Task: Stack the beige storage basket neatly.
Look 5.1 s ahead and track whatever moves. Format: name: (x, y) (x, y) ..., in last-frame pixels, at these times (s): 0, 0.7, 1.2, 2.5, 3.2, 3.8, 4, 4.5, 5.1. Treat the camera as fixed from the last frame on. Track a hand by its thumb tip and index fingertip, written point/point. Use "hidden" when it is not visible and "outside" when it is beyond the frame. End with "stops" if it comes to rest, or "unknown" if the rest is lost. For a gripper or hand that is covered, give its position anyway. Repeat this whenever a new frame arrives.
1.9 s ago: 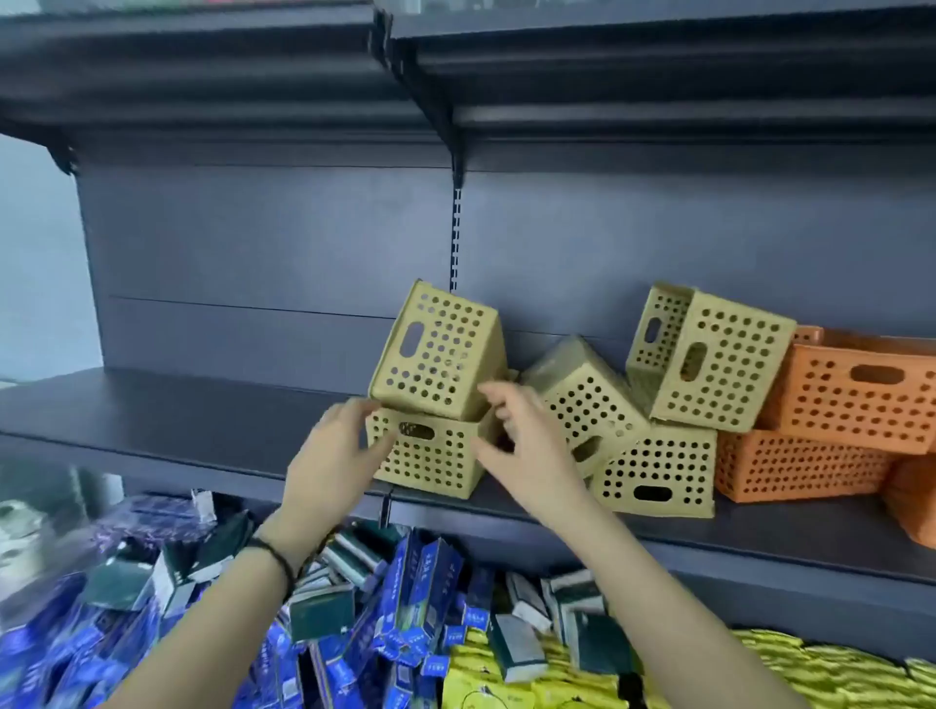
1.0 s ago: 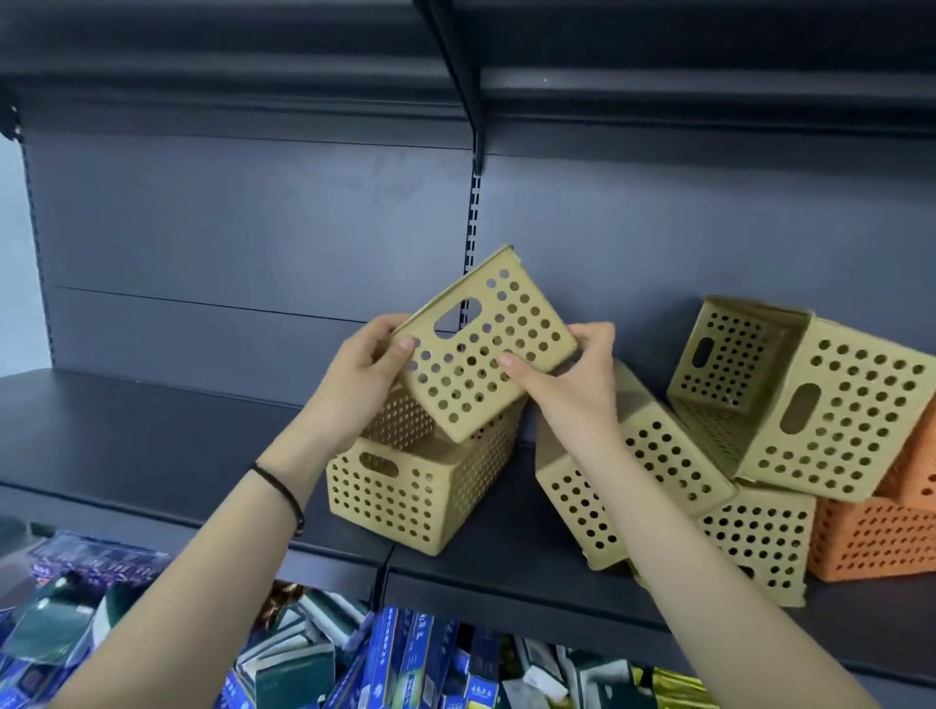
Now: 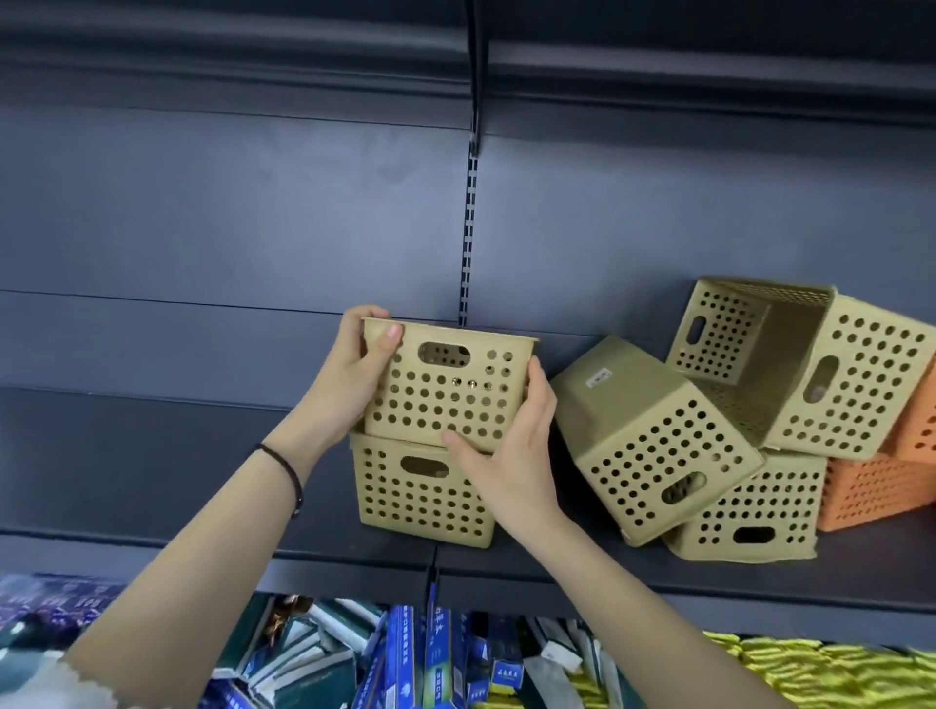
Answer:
beige perforated basket: (445, 384) (452, 408) (446, 427) stops
beige perforated basket: (652, 439) (652, 439) (652, 439) (551, 326) (477, 346) (450, 353) (454, 346) (438, 373) (448, 391)
left hand: (392, 322)/(392, 316) (417, 410)/(398, 393) (582, 441)/(583, 415) (552, 342)/(503, 309) (449, 339)/(400, 281) (409, 355)/(398, 320) (424, 365)/(413, 307) (407, 398)/(385, 347) (391, 373)/(383, 362)
right hand: (441, 435)/(524, 355) (523, 426)/(524, 422) (697, 446)/(701, 427) (605, 356)/(605, 283) (558, 343)/(562, 313) (513, 381)/(523, 336) (521, 377)/(534, 329) (517, 406)/(516, 362) (496, 425)/(521, 380)

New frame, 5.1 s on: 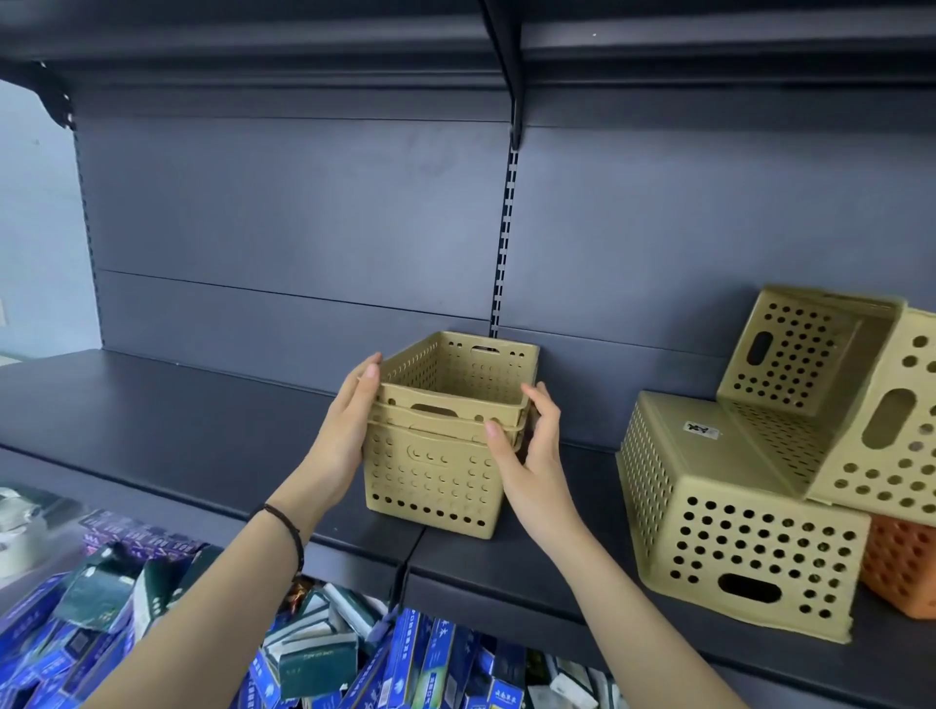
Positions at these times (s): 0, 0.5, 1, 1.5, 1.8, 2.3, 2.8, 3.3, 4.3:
beige perforated basket: (841, 399) (841, 399) (841, 399) outside outside (662, 337) (470, 301) (433, 320) (463, 370)
left hand: (376, 361)/(386, 352) (382, 367)/(376, 349) (659, 487)/(622, 461) (928, 470)/(910, 434) (865, 414)/(919, 389) (576, 301)/(626, 290) (417, 265)/(385, 227) (399, 289)/(380, 254) (431, 377)/(408, 361)
right hand: (484, 426)/(519, 381) (486, 433)/(519, 382) (725, 503)/(711, 450) outside (900, 483)/outside (642, 391)/(804, 268) (472, 342)/(547, 238) (445, 353)/(533, 265) (530, 395)/(540, 368)

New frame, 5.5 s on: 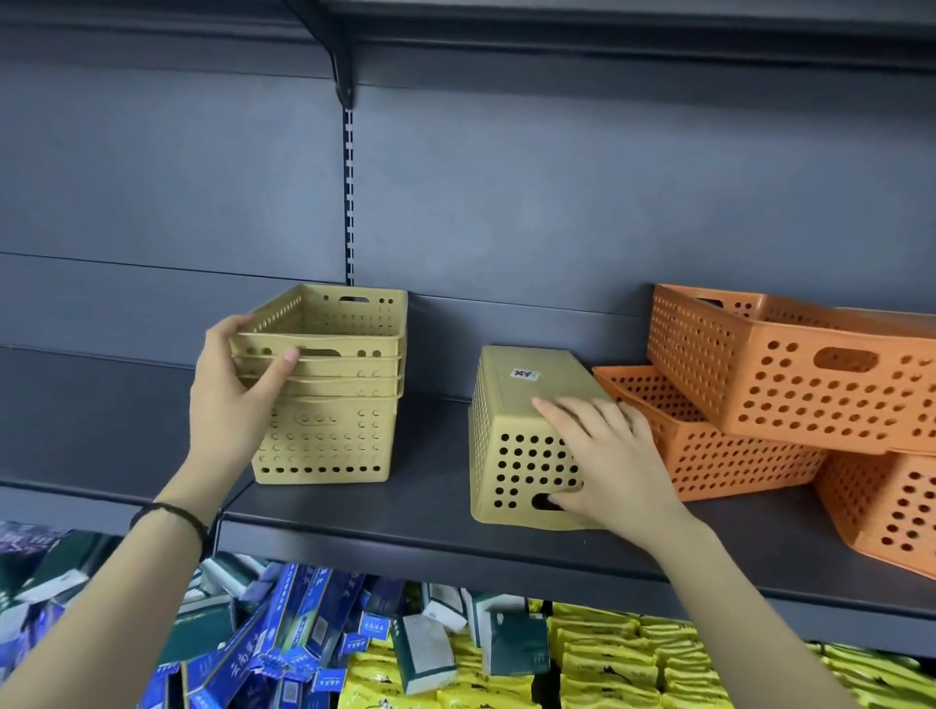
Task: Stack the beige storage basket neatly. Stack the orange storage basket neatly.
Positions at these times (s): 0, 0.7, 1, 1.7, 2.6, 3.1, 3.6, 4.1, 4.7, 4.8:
beige perforated basket: (329, 387) (236, 355) (236, 355) (236, 355) (236, 355) (278, 373) (280, 379) (302, 380) stops
beige perforated basket: (329, 436) (338, 440) (338, 440) (338, 440) (338, 440) (331, 439) (300, 434) (304, 426) stops
beige perforated basket: (329, 367) (231, 334) (231, 334) (231, 334) (231, 334) (277, 355) (282, 361) (302, 360) stops
beige perforated basket: (326, 329) (246, 312) (246, 312) (246, 312) (246, 312) (285, 338) (285, 341) (302, 339) stops
beige perforated basket: (538, 436) (490, 254) (439, 229) (356, 265) (336, 307) (335, 310) (310, 305) stops
left hand: (292, 349)/(256, 320) (312, 329)/(284, 287) (384, 316)/(377, 287) (264, 244)/(288, 230) (249, 307)/(260, 281) (262, 338)/(229, 279) (223, 327)/(205, 282) (220, 427)/(221, 408) (538, 451)/(523, 413) (594, 439)/(572, 397)
right hand: (548, 511)/(541, 404) (472, 308)/(565, 228) (408, 240)/(486, 231) (386, 282)/(405, 244) (343, 324)/(377, 275) (342, 340)/(398, 294) (322, 355)/(363, 310) (406, 448)/(415, 414) (648, 466)/(634, 420) (709, 452)/(696, 419)

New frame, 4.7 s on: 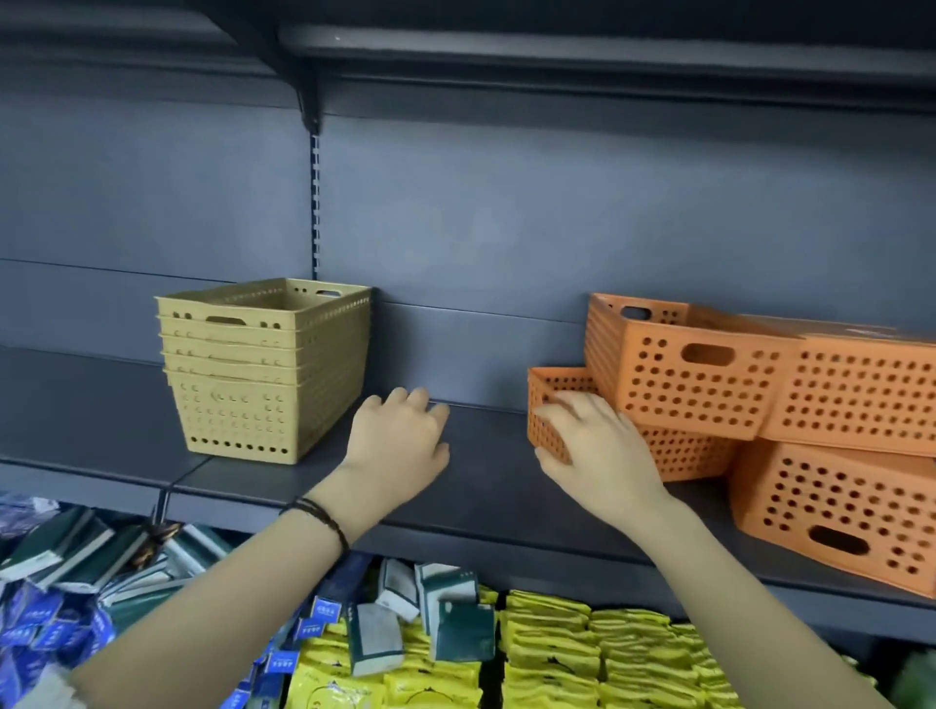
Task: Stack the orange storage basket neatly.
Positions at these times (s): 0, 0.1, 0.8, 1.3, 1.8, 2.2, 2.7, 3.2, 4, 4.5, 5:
orange perforated basket: (687, 365) (687, 365) (635, 356) (476, 358) (460, 420) (459, 422) (437, 429) (420, 424) (425, 458) (420, 456) (431, 462)
orange perforated basket: (643, 436) (643, 436) (643, 436) (643, 436) (643, 436) (632, 424) (613, 408) (568, 342) (444, 344) (430, 350) (440, 361)
left hand: (446, 432)/(439, 401) (491, 421)/(480, 387) (623, 374)/(622, 329) (427, 378)/(422, 313) (391, 395)/(381, 380) (387, 386)/(383, 373) (352, 396)/(377, 387) (341, 393)/(367, 386) (351, 390)/(372, 378) (326, 365)/(367, 361) (382, 382)/(379, 360)
right hand: (540, 446)/(534, 407) (588, 433)/(580, 405) (696, 390)/(772, 329) (505, 387)/(597, 322) (463, 460)/(513, 393) (555, 421)/(587, 403) (558, 403)/(573, 400) (567, 350)/(582, 350) (494, 328)/(499, 314) (477, 316)/(485, 300) (485, 322)/(492, 312)

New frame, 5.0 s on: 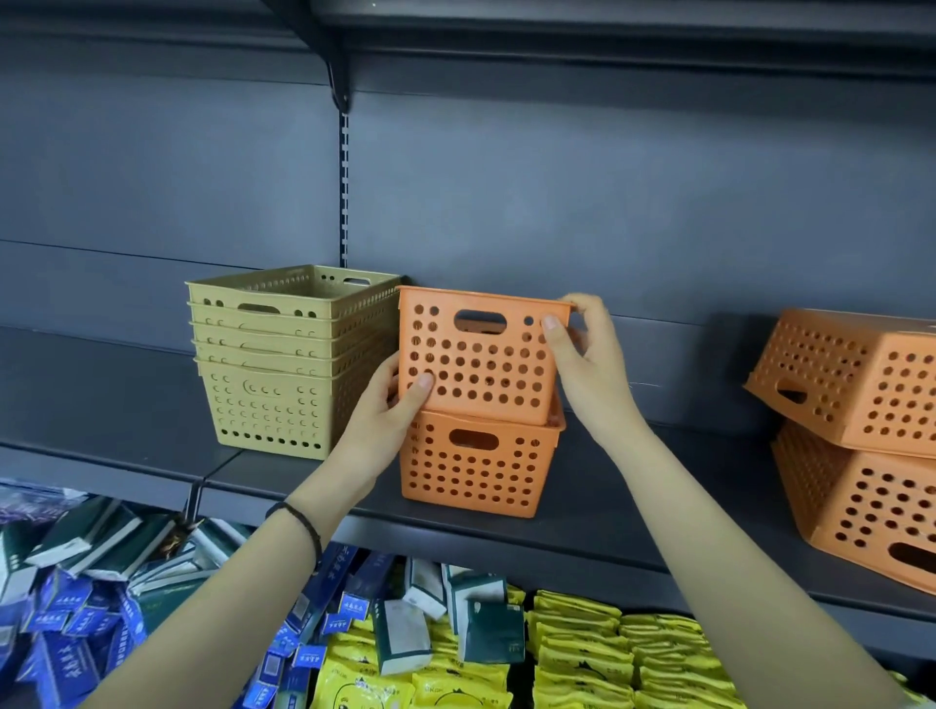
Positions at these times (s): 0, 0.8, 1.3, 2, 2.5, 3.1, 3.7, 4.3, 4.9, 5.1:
orange perforated basket: (477, 463) (483, 446) (547, 456) (591, 463) stops
orange perforated basket: (481, 355) (487, 374) (550, 380) (582, 405) stops
orange perforated basket: (853, 382) (853, 382) (853, 382) outside outside (844, 246) (679, 270) (595, 328) (602, 366) (641, 369)
left hand: (426, 377)/(420, 353) (432, 360)/(417, 345) (503, 377)/(494, 361) (935, 434)/(869, 339) (912, 359)/(837, 267) (560, 250)/(580, 274) (525, 299)/(488, 290) (532, 318)/(489, 314) (561, 367)/(519, 356) (589, 371)/(551, 362)
right hand: (543, 314)/(549, 303) (555, 390)/(534, 369) (784, 429)/(791, 390) outside outside (881, 266)/(884, 244) (690, 255)/(711, 240) (620, 297)/(584, 306) (625, 342)/(605, 347) (680, 351)/(654, 349)

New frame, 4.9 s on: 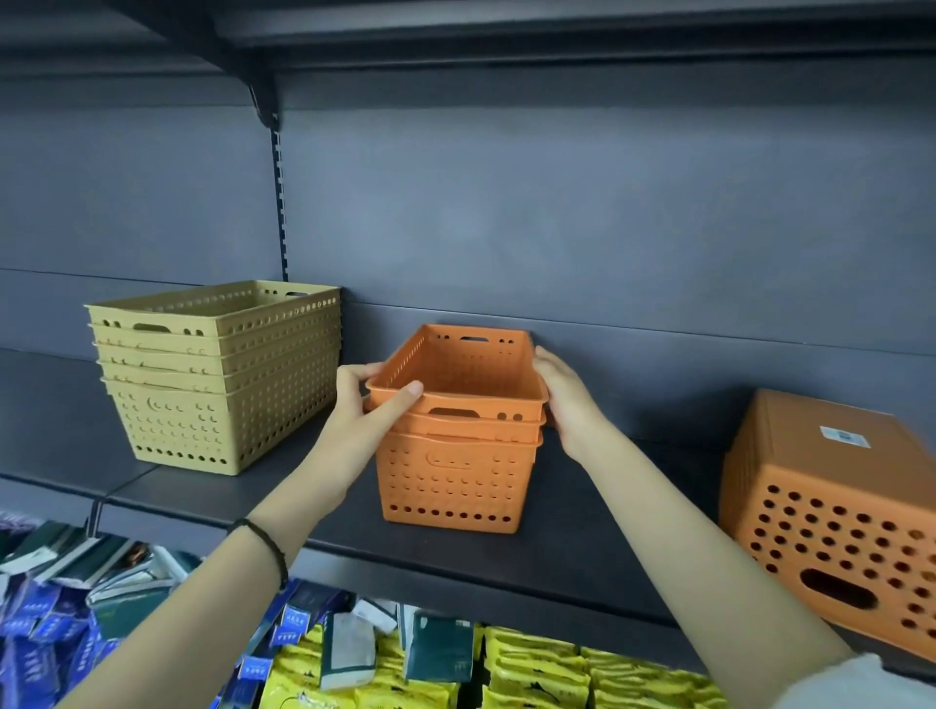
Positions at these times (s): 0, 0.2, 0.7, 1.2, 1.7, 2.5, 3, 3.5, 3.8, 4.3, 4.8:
orange perforated basket: (462, 379) (505, 382) (530, 397) stops
orange perforated basket: (834, 512) (834, 512) (834, 512) (881, 529) (874, 422) (696, 387) (632, 303) (543, 272) (531, 275) (482, 321) (499, 334)
left hand: (420, 381)/(393, 369) (456, 384)/(429, 374) (705, 502)/(670, 480) (869, 572)/(797, 504) (826, 467)/(780, 353) (603, 273)/(621, 293) (499, 244)/(493, 269) (408, 293)/(420, 303) (407, 258)/(415, 253) (489, 355)/(449, 269) (507, 364)/(421, 276)
right hand: (524, 351)/(506, 356) (578, 359)/(556, 357) (812, 464)/(788, 445) outside outside (819, 446)/(801, 391) (762, 259)/(733, 230) (649, 344)/(665, 304) (653, 293)/(654, 261) (578, 303)/(585, 284) (590, 301)/(545, 319)

